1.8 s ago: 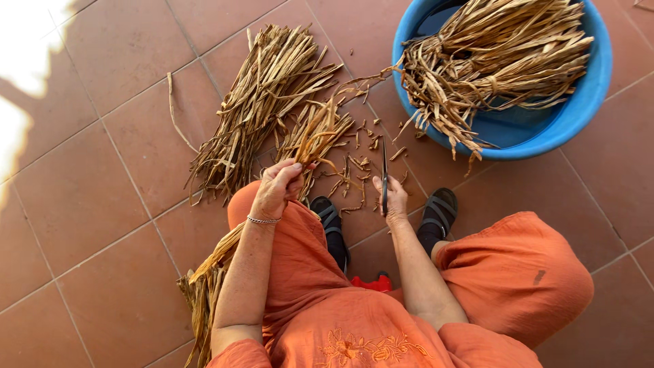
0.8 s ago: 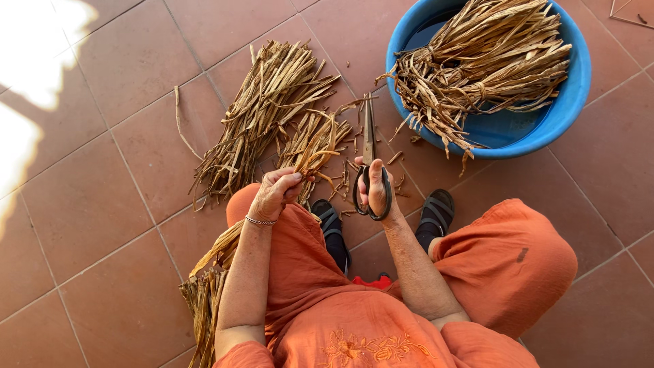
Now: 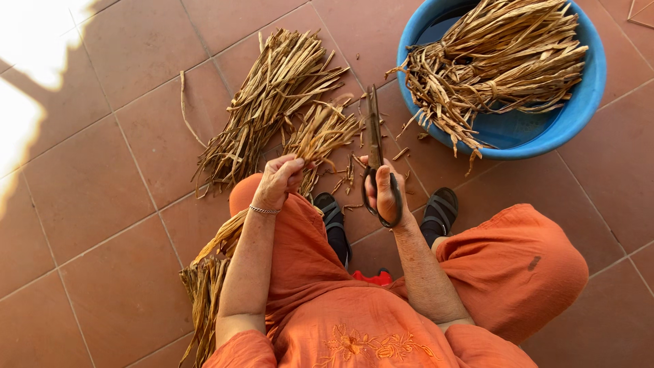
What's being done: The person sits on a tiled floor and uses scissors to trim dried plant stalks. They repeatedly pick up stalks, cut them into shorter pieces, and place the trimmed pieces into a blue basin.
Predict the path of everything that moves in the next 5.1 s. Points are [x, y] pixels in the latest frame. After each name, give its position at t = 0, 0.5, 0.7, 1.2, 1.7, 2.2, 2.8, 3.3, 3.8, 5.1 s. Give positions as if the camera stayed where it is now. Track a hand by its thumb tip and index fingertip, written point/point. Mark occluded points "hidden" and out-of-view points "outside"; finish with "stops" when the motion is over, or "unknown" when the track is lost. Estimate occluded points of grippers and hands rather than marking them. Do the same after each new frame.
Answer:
black-handled scissors: [376, 160] [348, 210] [354, 198] [375, 185] [375, 184] [378, 164] [372, 153] [382, 172] [396, 189] [384, 207]
small handful of dried stalks: [281, 179] [275, 169] [281, 173] [283, 173] [273, 176] [118, 236] [196, 332] [206, 325] hidden hidden
small handful of dried stalks: hidden hidden hidden hidden hidden hidden hidden hidden [295, 149] [291, 117]
left hand: [299, 160]/[310, 166] [284, 144]/[298, 146] [295, 149]/[308, 152] [304, 152]/[307, 152] [304, 158]/[299, 144] [104, 227]/[123, 217] outside [193, 365]/[217, 365] [268, 183]/[268, 181] [298, 120]/[296, 123]
right hand: [387, 166]/[364, 162] [355, 217]/[338, 203] [361, 201]/[343, 194] [376, 193]/[358, 187] [378, 189]/[360, 182] [378, 166]/[357, 166] [369, 150]/[354, 160] [361, 168]/[363, 176] [370, 188]/[391, 181] [351, 164]/[350, 165]

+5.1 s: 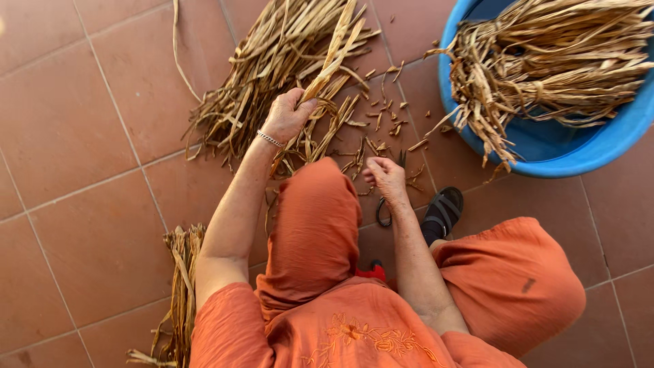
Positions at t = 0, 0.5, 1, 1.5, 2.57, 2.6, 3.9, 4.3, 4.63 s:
small handful of dried stalks: [310, 94] [407, 166] [404, 181] [404, 172] [377, 170] [377, 170] [375, 171] [360, 169] [272, 141]
left hand: [318, 100]/[314, 102] [376, 186]/[377, 166] [384, 152]/[387, 136] [386, 162]/[388, 150] [363, 129]/[364, 123] [367, 133]/[366, 122] [380, 152]/[390, 151] [383, 144]/[381, 132] [157, 83]/[198, 105]
right hand: [368, 157]/[365, 156] [425, 159]/[405, 146] [399, 172]/[386, 164] [402, 169]/[395, 162] [382, 170]/[372, 170] [382, 171]/[372, 171] [372, 187]/[382, 171] [347, 188]/[348, 176] [354, 181]/[358, 178]

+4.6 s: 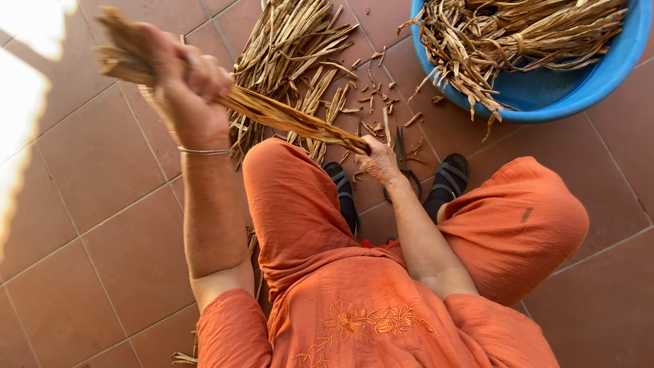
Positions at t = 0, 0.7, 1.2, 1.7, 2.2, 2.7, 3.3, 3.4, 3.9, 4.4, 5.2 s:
small handful of dried stalks: [261, 108] [260, 83] [266, 136] [289, 135] [323, 114] [310, 92] [343, 131] [341, 131] [277, 151] [314, 160] [273, 150]
left hand: [143, 36]/[181, 61] [214, 38]/[218, 52] [195, 112]/[223, 127] [293, 90]/[301, 97] [308, 69]/[313, 56] [312, 69]/[276, 22] [361, 109]/[361, 114] [353, 94]/[359, 105] [145, 140]/[176, 146] [227, 181]/[199, 153] [291, 123]/[296, 135]
right hand: [352, 151]/[356, 148] [334, 134]/[306, 143] [348, 130]/[342, 145] [361, 119]/[360, 97] [360, 154]/[359, 163] [362, 164]/[363, 152] [367, 139]/[374, 97] [345, 167]/[363, 101] [348, 139]/[351, 136] [317, 147]/[324, 152] [380, 183]/[393, 173]

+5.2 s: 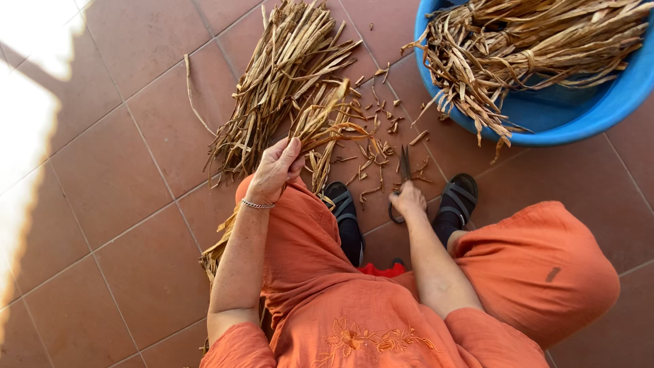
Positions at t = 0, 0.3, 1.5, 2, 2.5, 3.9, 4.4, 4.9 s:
black-handled scissors: [406, 184] [407, 181] [390, 173] [333, 209] [336, 209] [370, 200] stops
small handful of dried stalks: [278, 169] [278, 164] [275, 155] [278, 159] [280, 159] [283, 166] [257, 165] [260, 165]
left hand: [296, 141]/[301, 152] [293, 139]/[299, 151] [293, 121]/[300, 127] [308, 135]/[310, 131] [305, 136]/[309, 123] [314, 144]/[321, 140] [276, 136]/[288, 129] [279, 136]/[292, 130]
right hand: [389, 194]/[402, 184] [386, 205]/[404, 188] [387, 172]/[390, 153] [387, 188]/[340, 190] [396, 178]/[339, 192] [389, 187]/[368, 174] [373, 187]/[358, 181] [373, 189]/[361, 188]

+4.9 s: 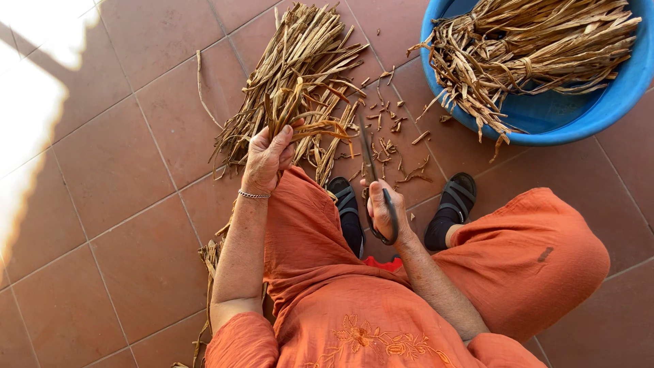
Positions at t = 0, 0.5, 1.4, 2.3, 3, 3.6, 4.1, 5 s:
black-handled scissors: [373, 181] [367, 163] [386, 159] [394, 173] hidden hidden hidden hidden
small handful of dried stalks: [268, 155] [264, 155] [177, 184] [209, 308] hidden hidden hidden hidden
thick bundle of dried stalks: [215, 291] [215, 291] [215, 291] [215, 291] [215, 291] [215, 291] [215, 291] [211, 311]
single dried stalk: hidden hidden hidden hidden [255, 262] [261, 267] [248, 227] [244, 200]
left hand: [288, 128]/[300, 124] [289, 127]/[301, 122] [173, 151]/[187, 157] [176, 361]/[193, 349] [255, 257]/[253, 261] [269, 265]/[264, 261] [258, 248]/[249, 244] [247, 260]/[195, 252]
right hand: [375, 185]/[363, 186] [352, 178]/[379, 153] [371, 158]/[385, 158] [384, 170]/[382, 170] [393, 162]/[395, 162] [390, 135]/[387, 131] [239, 228]/[235, 227] [241, 201]/[243, 209]

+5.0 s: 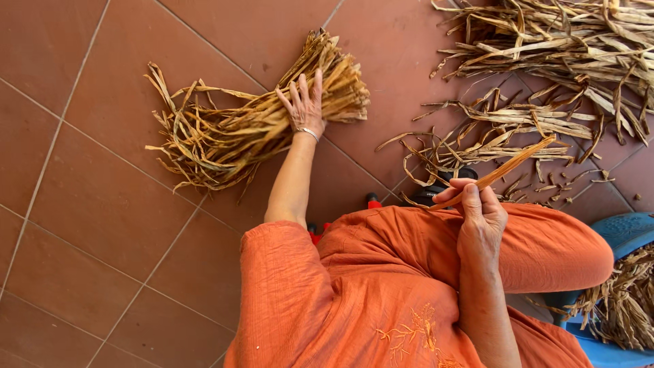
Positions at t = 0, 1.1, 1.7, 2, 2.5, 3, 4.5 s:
thick bundle of dried stalks: [261, 121] [262, 113] [375, 76] [544, 184] [531, 232] [518, 241] [485, 264]
single dried stalk: [472, 188] [468, 188] [632, 356] [560, 322] [525, 322] [497, 323] [538, 352]
left hand: [325, 118]/[314, 58] [313, 92]/[300, 67] [409, 134]/[448, 90] [583, 309]/outside [557, 339]/[629, 331] [557, 343]/[585, 331] [542, 315]/[549, 315]
right hand: [471, 184]/[454, 181] [465, 185]/[451, 181] outside [610, 308]/[611, 298] [590, 302]/[594, 293] [540, 325]/[544, 316] outside

